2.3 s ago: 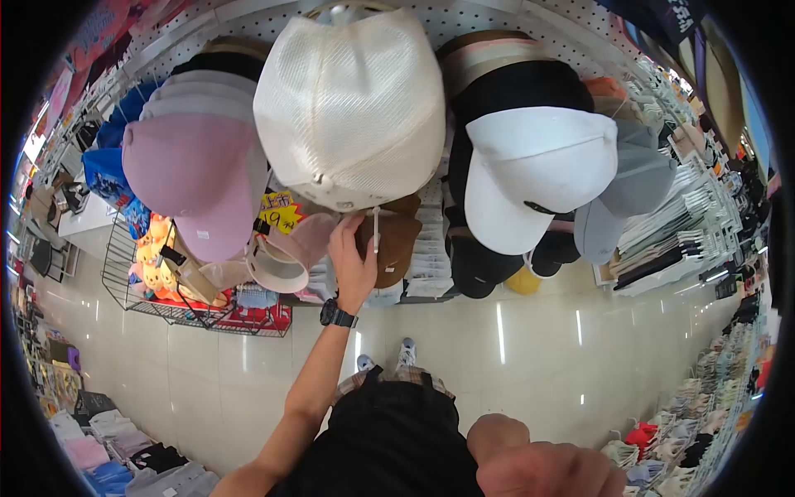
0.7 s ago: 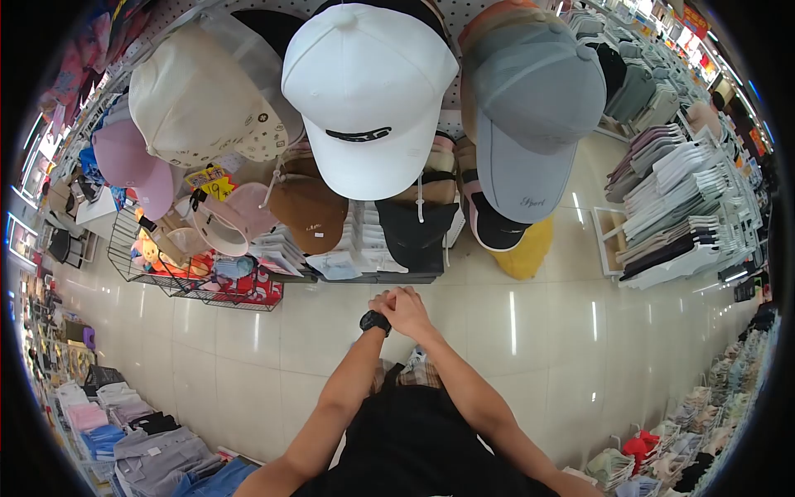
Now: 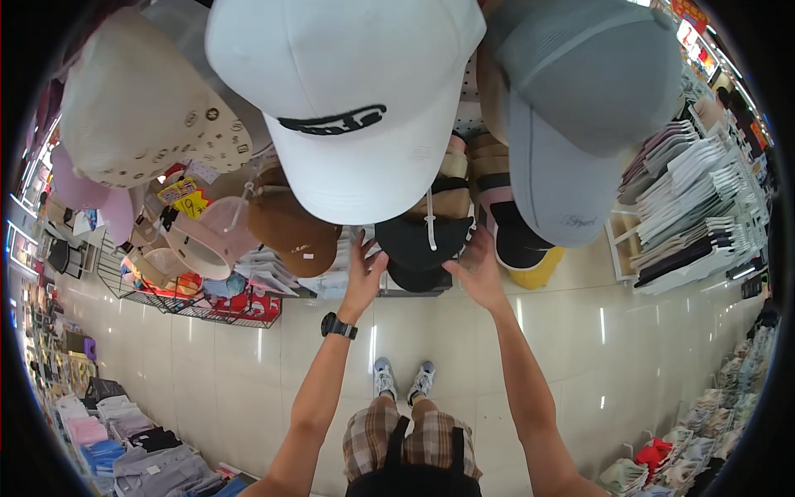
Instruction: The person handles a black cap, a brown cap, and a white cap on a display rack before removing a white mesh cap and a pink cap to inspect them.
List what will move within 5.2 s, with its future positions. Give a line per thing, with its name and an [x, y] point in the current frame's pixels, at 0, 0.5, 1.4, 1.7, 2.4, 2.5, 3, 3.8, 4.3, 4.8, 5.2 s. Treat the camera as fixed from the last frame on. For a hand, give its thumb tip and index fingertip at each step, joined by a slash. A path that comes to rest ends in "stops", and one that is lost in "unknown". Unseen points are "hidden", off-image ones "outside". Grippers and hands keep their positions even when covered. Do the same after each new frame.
black baseball cap: [421, 251] [418, 247] [424, 259] [423, 267] [421, 272] [421, 273] [421, 271] [424, 262] [426, 238] [435, 248] [431, 245]
left hand: [385, 256]/[363, 234] [391, 248]/[382, 224] [395, 268]/[399, 254] [392, 277]/[399, 265] [388, 283]/[398, 272] [388, 285]/[398, 275] [392, 284]/[400, 274] [392, 273]/[396, 261] [392, 248]/[392, 235] [434, 228]/[419, 193] [438, 188]/[426, 143]
right hand: [448, 263]/[478, 226] [434, 260]/[454, 222] [439, 279]/[445, 256] [442, 286]/[438, 269] [443, 288]/[435, 272] [442, 291]/[435, 273] [444, 290]/[435, 272] [464, 264]/[434, 253] [463, 237]/[435, 229] [461, 243]/[435, 235] [464, 247]/[440, 239]

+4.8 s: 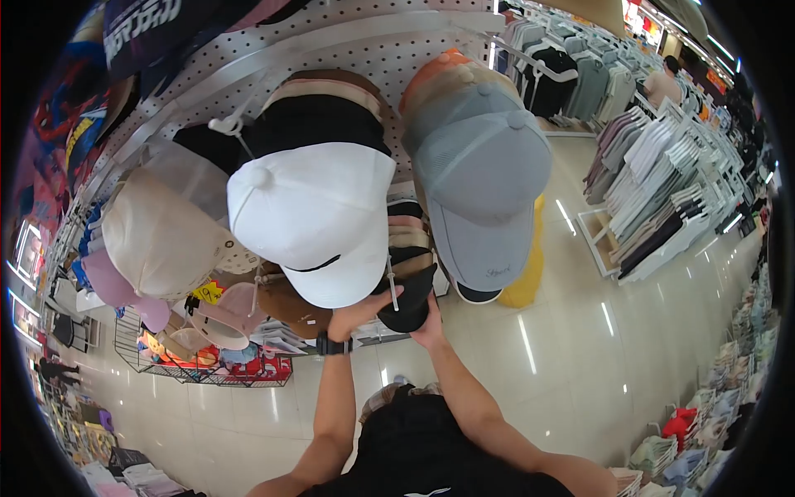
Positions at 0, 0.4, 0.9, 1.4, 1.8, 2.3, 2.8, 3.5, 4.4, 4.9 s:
black baseball cap: [407, 301] [404, 299] [401, 303] [400, 309] [404, 303] [413, 289] [411, 287] [409, 292] [403, 329] [401, 347]
left hand: [397, 292]/[384, 267] [397, 259]/[383, 226] [400, 251]/[384, 243] [392, 252]/[380, 248] [383, 248]/[372, 244] [373, 239]/[364, 234] [370, 241]/[361, 236] [368, 249]/[361, 243] [374, 284]/[371, 277] [388, 306]/[388, 295]
right hand: [431, 290]/[409, 288] [433, 294]/[414, 290] [429, 304]/[420, 299] [409, 258]/[408, 244] [391, 247]/[389, 244] [392, 242]/[389, 207] [384, 241]/[378, 215] [391, 239]/[390, 224] [396, 273]/[397, 265] [401, 299]/[399, 286]

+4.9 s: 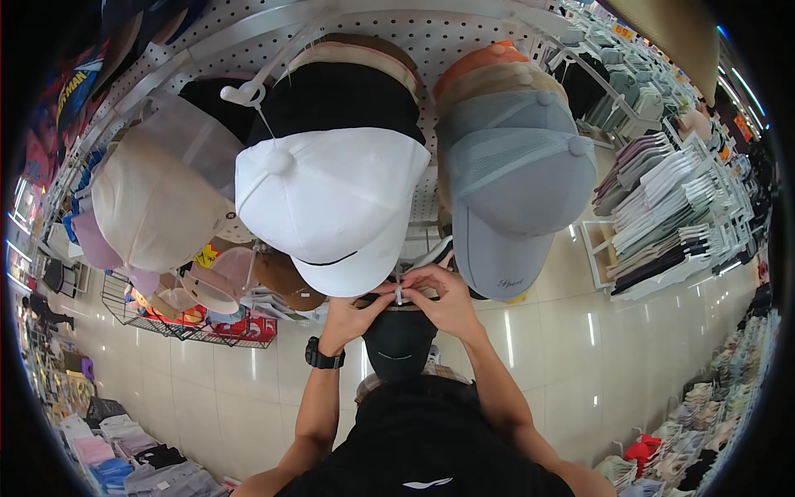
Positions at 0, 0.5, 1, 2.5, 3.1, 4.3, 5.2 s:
black baseball cap: [399, 340] [396, 345] [396, 334] [405, 293] [405, 298] [390, 296] [390, 296]
left hand: [391, 297]/[393, 285] [393, 299]/[395, 291] [390, 287]/[391, 274] [383, 254]/[383, 234] [394, 282]/[385, 259] [371, 315]/[344, 287] [313, 339]/[303, 327]
right hand: [406, 292]/[406, 278] [407, 297]/[407, 285] [407, 284]/[407, 270] [399, 253]/[402, 196] [402, 283]/[412, 239] [387, 327]/[430, 284] [410, 340]/[411, 328]

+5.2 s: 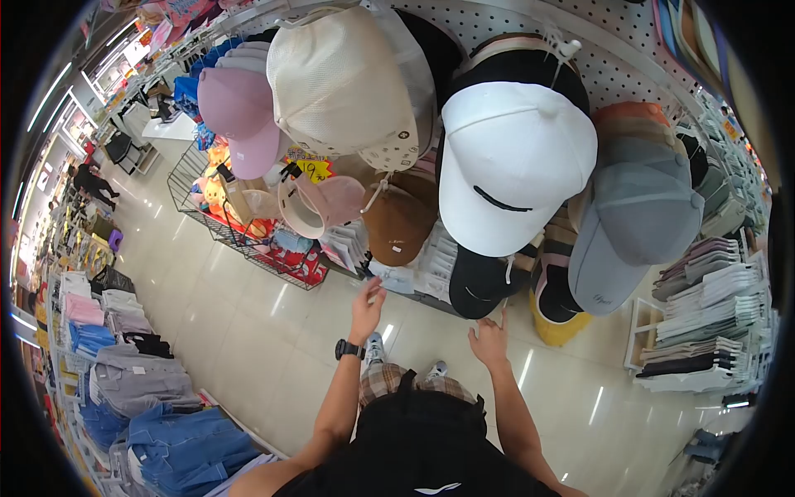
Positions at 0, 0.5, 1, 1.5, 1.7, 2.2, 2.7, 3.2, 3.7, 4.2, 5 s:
brown baseball cap: [397, 225] [397, 225] [386, 219] [394, 218] [394, 220] [390, 226] [381, 232] [381, 230] [378, 232] [372, 240] [372, 243]
left hand: [385, 293]/[379, 279] [373, 258]/[370, 248] [375, 250]/[378, 234] [379, 240]/[384, 227] [378, 242]/[385, 228] [377, 246]/[388, 240] [369, 253]/[380, 248] stops
right hand: [472, 331]/[477, 321] [417, 322]/[424, 313] [404, 262]/[419, 252] [412, 252]/[422, 238] [418, 250]/[421, 237] [418, 255]/[413, 245] [407, 263]/[403, 252] [404, 265]/[401, 255] [403, 265]/[400, 255] [398, 271]/[397, 258] [399, 272]/[401, 260]

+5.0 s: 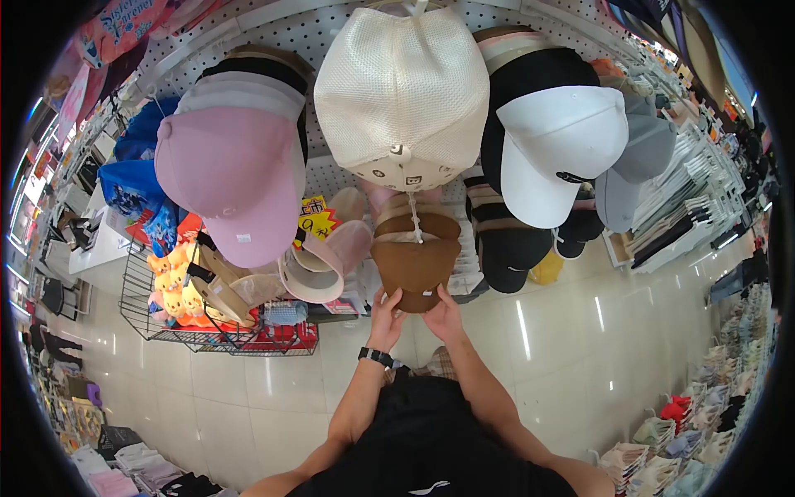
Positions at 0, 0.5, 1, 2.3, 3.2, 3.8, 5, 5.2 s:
brown baseball cap: [415, 271] [427, 262] [436, 261] [430, 255] [429, 246] [425, 253] [424, 261] [422, 261]
left hand: [397, 292]/[393, 284] [407, 256]/[391, 236] [412, 230]/[402, 211] [400, 197]/[397, 190] [395, 200]/[393, 179] [403, 198]/[399, 186] [403, 271]/[374, 246] [402, 276]/[374, 255]
right hand: [440, 286]/[432, 275] [443, 280]/[438, 270] [449, 278]/[440, 269] [453, 278]/[445, 266] [460, 271]/[449, 258] [458, 273]/[446, 261] [454, 276]/[448, 270] [451, 278]/[445, 270]

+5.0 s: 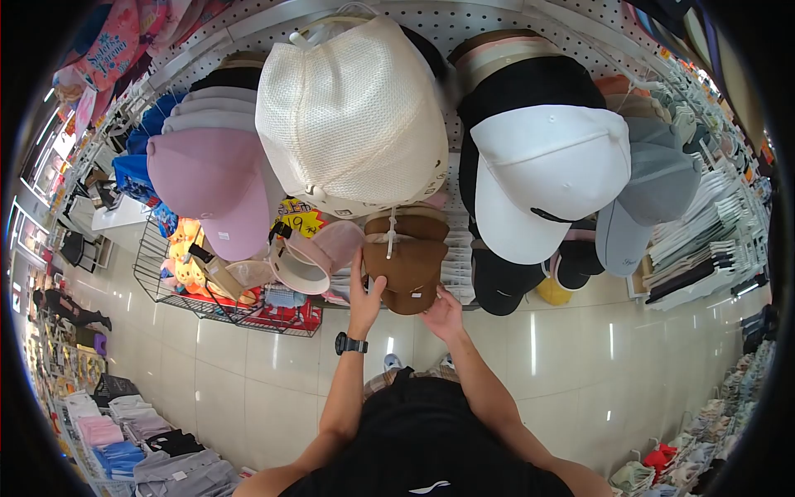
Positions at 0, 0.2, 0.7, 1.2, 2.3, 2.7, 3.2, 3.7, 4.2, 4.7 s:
left hand: [384, 278]/[361, 249] [384, 283]/[362, 258] [375, 287]/[375, 278] [375, 288]/[381, 289] [382, 297]/[391, 299] [445, 313]/[449, 313] [485, 300]/[473, 286] [491, 297]/[475, 281] [485, 293]/[482, 288] [481, 296]/[484, 292]
right hand: [439, 290]/[435, 282] [437, 291]/[433, 282] [431, 292]/[429, 283] [430, 289]/[426, 287] [447, 309]/[447, 298] [492, 316]/[494, 306] [525, 298]/[520, 294] [519, 299]/[516, 290] [524, 295]/[515, 289] [518, 301]/[511, 293]

